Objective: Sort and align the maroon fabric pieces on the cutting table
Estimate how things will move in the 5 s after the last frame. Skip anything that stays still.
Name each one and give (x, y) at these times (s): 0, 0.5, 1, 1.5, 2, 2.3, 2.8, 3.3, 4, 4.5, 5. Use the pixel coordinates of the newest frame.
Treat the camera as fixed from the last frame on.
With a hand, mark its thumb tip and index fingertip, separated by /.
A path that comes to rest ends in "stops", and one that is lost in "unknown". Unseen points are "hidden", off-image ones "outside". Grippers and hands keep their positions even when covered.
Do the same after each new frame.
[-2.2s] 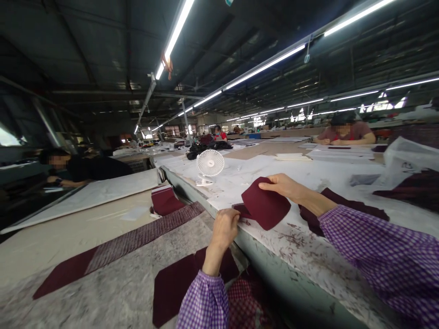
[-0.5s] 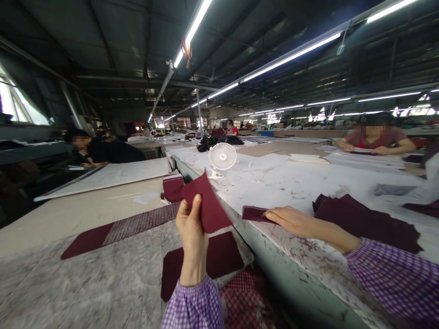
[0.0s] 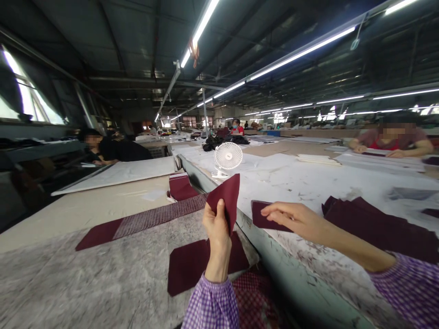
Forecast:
maroon fabric pocket piece: (225, 199) (260, 215) (277, 224) (319, 271) (321, 273) (321, 270) (323, 270) (323, 270) (324, 270) (322, 269) (320, 269)
left hand: (222, 198)/(221, 198) (236, 206)/(238, 203) (242, 204)/(258, 212) (305, 226)/(306, 230) (314, 234)/(315, 239) (315, 229)/(316, 234) (309, 235)/(318, 237) (310, 235)/(318, 236) (308, 235)/(318, 240) (294, 234)/(301, 238) (289, 231)/(295, 238)
right hand: (270, 213)/(262, 214) (277, 213)/(262, 217) (309, 231)/(292, 228) (348, 261)/(313, 253) (335, 240)/(329, 242) (331, 240)/(329, 244) (337, 237)/(333, 241) (334, 237)/(333, 243) (343, 241)/(328, 240) (334, 244)/(312, 240) (336, 245)/(298, 237)

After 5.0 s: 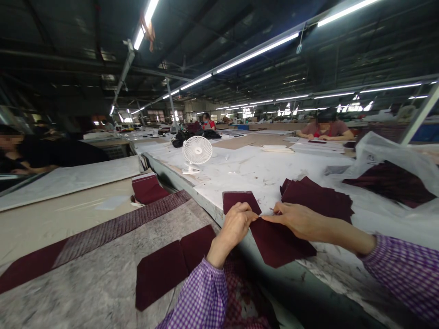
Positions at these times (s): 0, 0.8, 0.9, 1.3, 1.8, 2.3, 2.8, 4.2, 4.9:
maroon fabric pocket piece: (279, 241) (277, 243) (277, 243) (275, 243) (276, 241) (295, 203) hidden hidden hidden
maroon fabric pocket piece: (239, 201) (239, 201) (239, 201) (239, 201) (239, 201) (239, 201) (278, 240) (279, 242) (284, 247)
left hand: (254, 214)/(260, 219) (252, 215)/(254, 218) (253, 216)/(255, 218) (245, 215)/(248, 217) (237, 211)/(239, 209) (239, 210)/(241, 216) (279, 254)/(280, 263) (259, 208)/(264, 210) (262, 213)/(265, 215)
right hand: (291, 218)/(262, 218) (268, 215)/(254, 213) (264, 221)/(253, 219) (264, 223)/(254, 222) (261, 223)/(247, 214) (297, 188)/(291, 188) (281, 221)/(271, 211) (272, 213)/(276, 214) (273, 218)/(277, 219)

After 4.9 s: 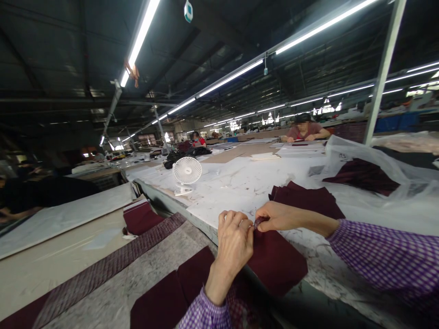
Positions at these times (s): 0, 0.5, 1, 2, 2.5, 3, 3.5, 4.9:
maroon fabric pocket piece: (274, 259) (277, 260) (281, 262) (266, 244) (268, 245) (267, 247) (267, 248) (253, 249)
left hand: (251, 226)/(254, 227) (251, 228)/(255, 231) (253, 228)/(255, 236) (253, 223)/(258, 220) (254, 224)/(259, 221) (252, 224)/(257, 222) (252, 224)/(258, 223) (241, 224)/(247, 223)
right hand: (262, 229)/(266, 229) (263, 232)/(269, 230) (263, 236)/(267, 235) (267, 214)/(264, 218) (268, 216)/(268, 220) (268, 214)/(267, 220) (267, 217)/(268, 221) (264, 222)/(258, 227)

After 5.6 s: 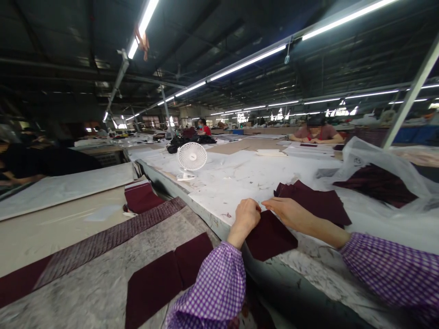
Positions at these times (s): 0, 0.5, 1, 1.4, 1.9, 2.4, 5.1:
left hand: (256, 212)/(261, 212) (248, 217)/(252, 217) (247, 218)/(250, 222) (241, 220)/(242, 215) (239, 220)/(242, 225) (235, 220)/(239, 224) unknown
right hand: (272, 208)/(261, 208) (273, 216)/(263, 218) unknown

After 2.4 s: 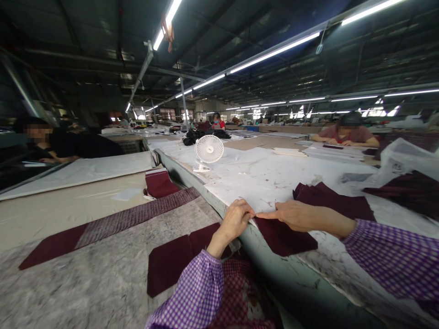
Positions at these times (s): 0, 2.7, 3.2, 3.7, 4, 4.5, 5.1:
bunch of overlapping maroon fabric pieces: (81, 237) (81, 237) (81, 237) (90, 227) (90, 225) (87, 227) (96, 225)

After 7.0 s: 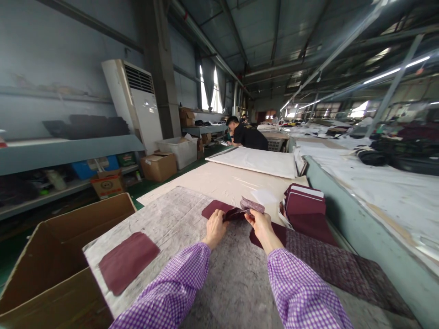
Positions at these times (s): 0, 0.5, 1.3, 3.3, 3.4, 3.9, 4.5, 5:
bunch of overlapping maroon fabric pieces: (233, 212) (234, 211) (229, 199) hidden hidden hidden hidden hidden
left hand: (227, 222)/(226, 216) (223, 219)/(228, 218) (222, 206)/(224, 205) unknown

